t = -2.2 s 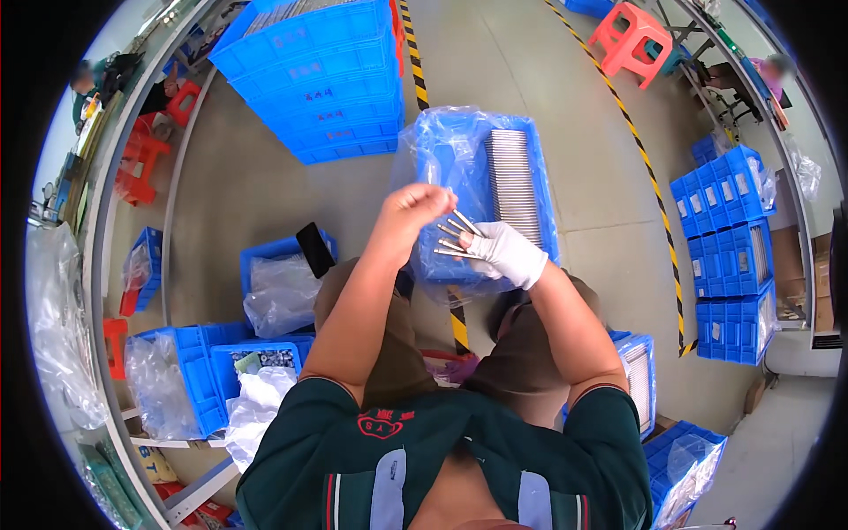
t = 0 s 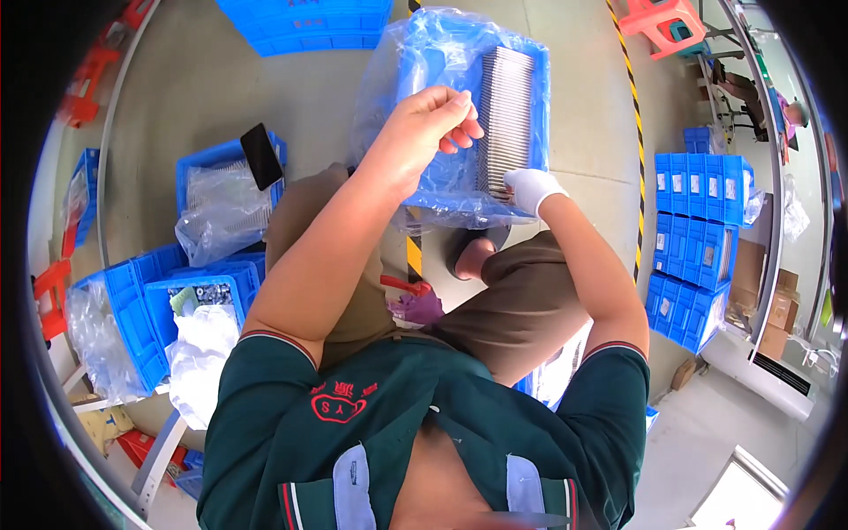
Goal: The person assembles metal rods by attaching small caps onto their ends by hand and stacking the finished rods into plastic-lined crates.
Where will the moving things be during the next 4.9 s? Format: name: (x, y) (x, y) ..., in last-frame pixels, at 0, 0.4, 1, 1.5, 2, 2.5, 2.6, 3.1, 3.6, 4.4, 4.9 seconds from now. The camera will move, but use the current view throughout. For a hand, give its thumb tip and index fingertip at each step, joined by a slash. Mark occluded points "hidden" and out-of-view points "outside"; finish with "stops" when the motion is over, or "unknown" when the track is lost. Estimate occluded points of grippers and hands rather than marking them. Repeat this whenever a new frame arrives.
right hand: (521, 192)/(516, 188) (516, 191)/(514, 186) (516, 193)/(514, 183) (510, 192)/(509, 192) (512, 179)/(509, 180) (520, 176)/(514, 178) (520, 170)/(513, 169) (567, 313)/(568, 310) (542, 340)/(545, 335) (567, 245)/(566, 243) (555, 271)/(556, 269)

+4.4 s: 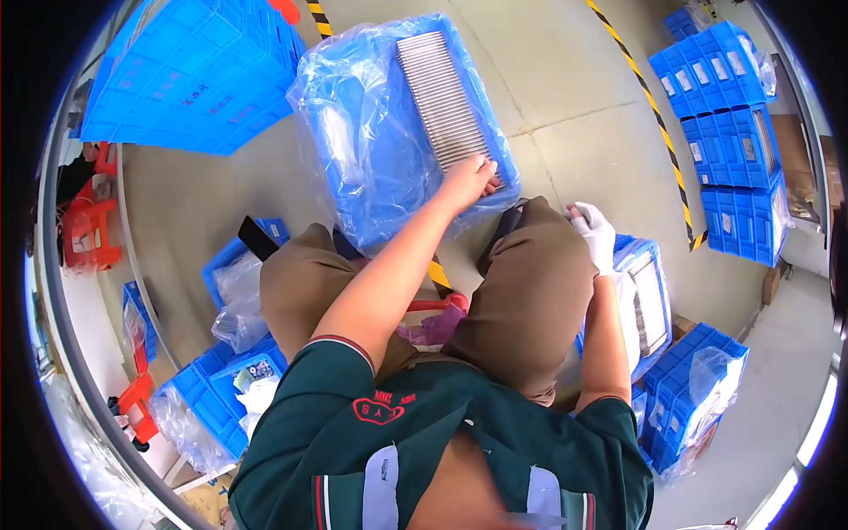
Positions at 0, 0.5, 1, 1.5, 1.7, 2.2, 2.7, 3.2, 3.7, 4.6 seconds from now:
bunch of thin metal rods: hidden hidden hidden hidden hidden hidden hidden hidden (614, 292) (407, 147)
left hand: (494, 166)/(494, 178) (495, 167)/(495, 177) (455, 143)/(460, 153) (397, 135)/(403, 146) (384, 135)/(392, 144) (281, 169)/(294, 176) (288, 168)/(302, 175) (294, 171)/(311, 176) (302, 165)/(319, 173) (330, 148)/(350, 152)
right hand: (573, 209)/(573, 206) (580, 238)/(580, 234) (598, 286)/(595, 285) (596, 310)/(602, 300) (621, 298)/(626, 290) (604, 285)/(610, 270) (604, 280)/(607, 276) (610, 275)/(611, 275) (608, 288)/(606, 292) (400, 158)/(409, 156)

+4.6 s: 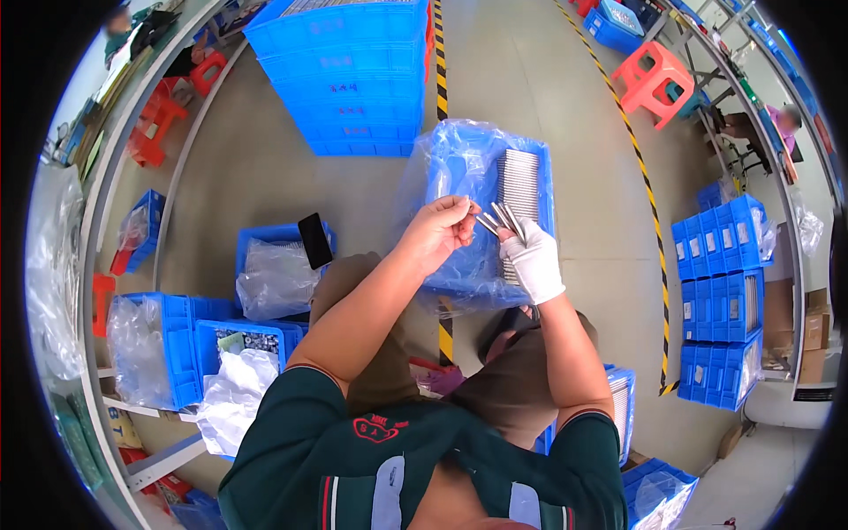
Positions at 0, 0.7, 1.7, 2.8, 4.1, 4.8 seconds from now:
bunch of thin metal rods: (507, 227) (497, 226) (489, 238) (485, 242) hidden (498, 205)
left hand: (465, 200)/(474, 210) (465, 205)/(468, 210) (467, 214)/(471, 218) (469, 223)/(473, 224) (464, 224)/(467, 227) (468, 205)/(480, 205)
right hand: (501, 231)/(505, 234) (495, 230)/(500, 231) (488, 237)/(487, 250) (481, 241)/(480, 257) unknown

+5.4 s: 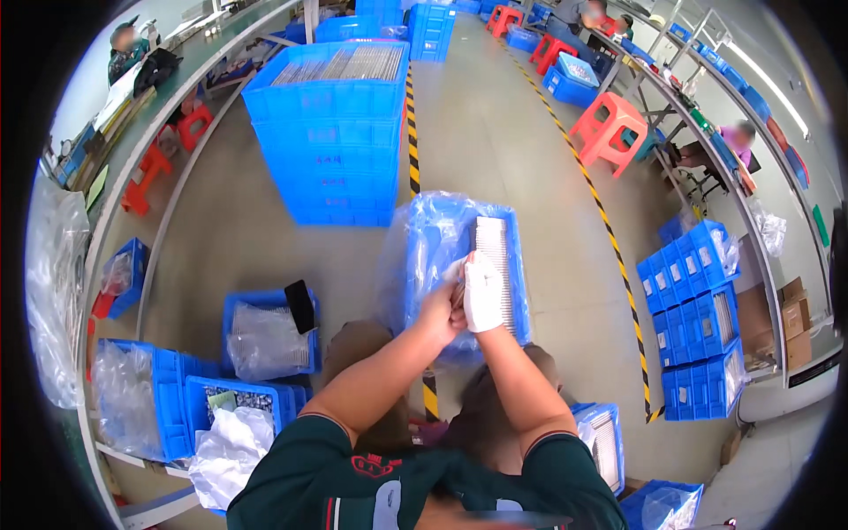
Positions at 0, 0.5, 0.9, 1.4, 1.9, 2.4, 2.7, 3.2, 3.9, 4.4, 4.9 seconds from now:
bunch of thin metal rods: (464, 281) (449, 318) (477, 282) (478, 282) (474, 279) (474, 282) (473, 279) (467, 289) (462, 293) (461, 293) (459, 303)
left hand: (455, 277)/(464, 283) (461, 273)/(456, 277) (433, 256)/(438, 270) (440, 260)/(446, 272) (441, 269)/(450, 273) (442, 279)/(450, 279) (443, 276)/(448, 279) (442, 276)/(444, 279) (446, 280)/(447, 280) (447, 279)/(450, 282) (440, 275)/(442, 279)
right hand: (471, 257)/(465, 270) (442, 306)/(431, 317) (477, 279)/(465, 290) (472, 281)/(472, 290) (469, 281)/(472, 282) (468, 284)/(471, 282) (466, 281)/(471, 284) (465, 292)/(470, 295) (462, 295)/(470, 298) (462, 294)/(469, 299) (459, 296)/(459, 308)

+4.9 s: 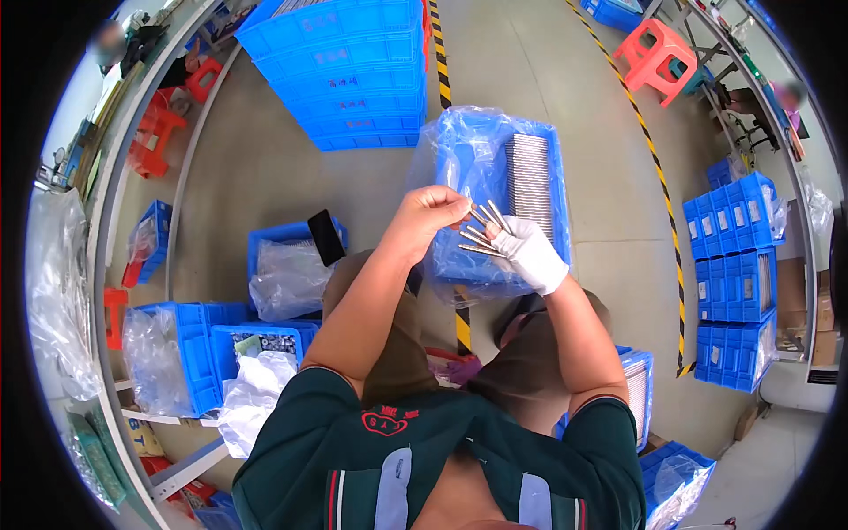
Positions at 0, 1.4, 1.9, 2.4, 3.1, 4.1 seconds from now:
bunch of thin metal rods: (488, 235) (479, 249) (473, 260) (524, 202) (534, 254) (536, 249)
left hand: (466, 203)/(469, 207) (470, 215)/(473, 215) (493, 220)/(497, 230) (466, 192)/(473, 204) (469, 189)/(476, 202) unknown
right hand: (488, 227)/(488, 240) (476, 242)/(483, 261) (463, 277)/(465, 277) (510, 212)/(508, 211) (544, 245)/(540, 245) (545, 236)/(543, 239)

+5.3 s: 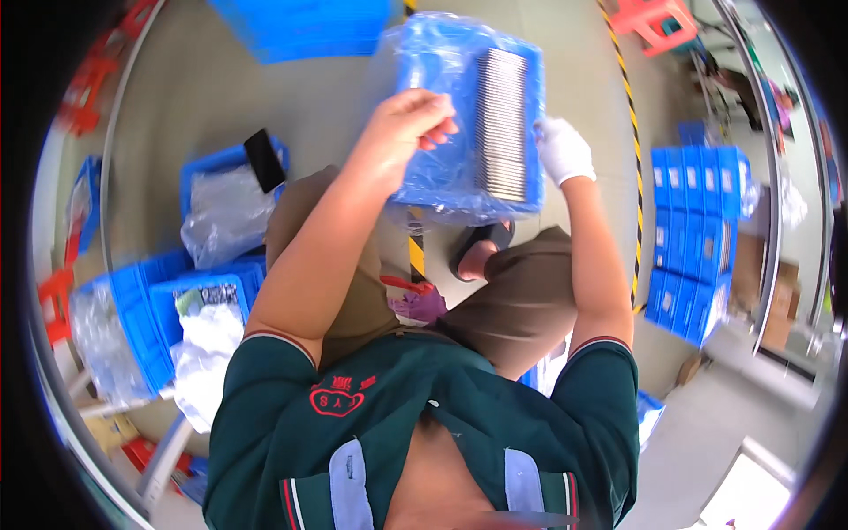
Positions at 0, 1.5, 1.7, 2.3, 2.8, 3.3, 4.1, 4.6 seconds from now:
bunch of thin metal rods: hidden hidden hidden hidden (564, 329) (558, 162) (474, 130) (471, 135)
left hand: (448, 102)/(453, 114) (431, 114)/(428, 125) (431, 116)/(429, 128) (435, 119)/(434, 130) (454, 116)/(454, 125) (456, 121)/(460, 132) (436, 116)/(442, 120) (438, 123)/(443, 127)
right hand: (545, 138)/(541, 134) (531, 330)/(536, 331) (530, 334)/(537, 333) (539, 332)/(544, 330) (563, 327)/(560, 328) (552, 167)/(548, 172) (472, 137)/(478, 139) (470, 139)/(478, 138)

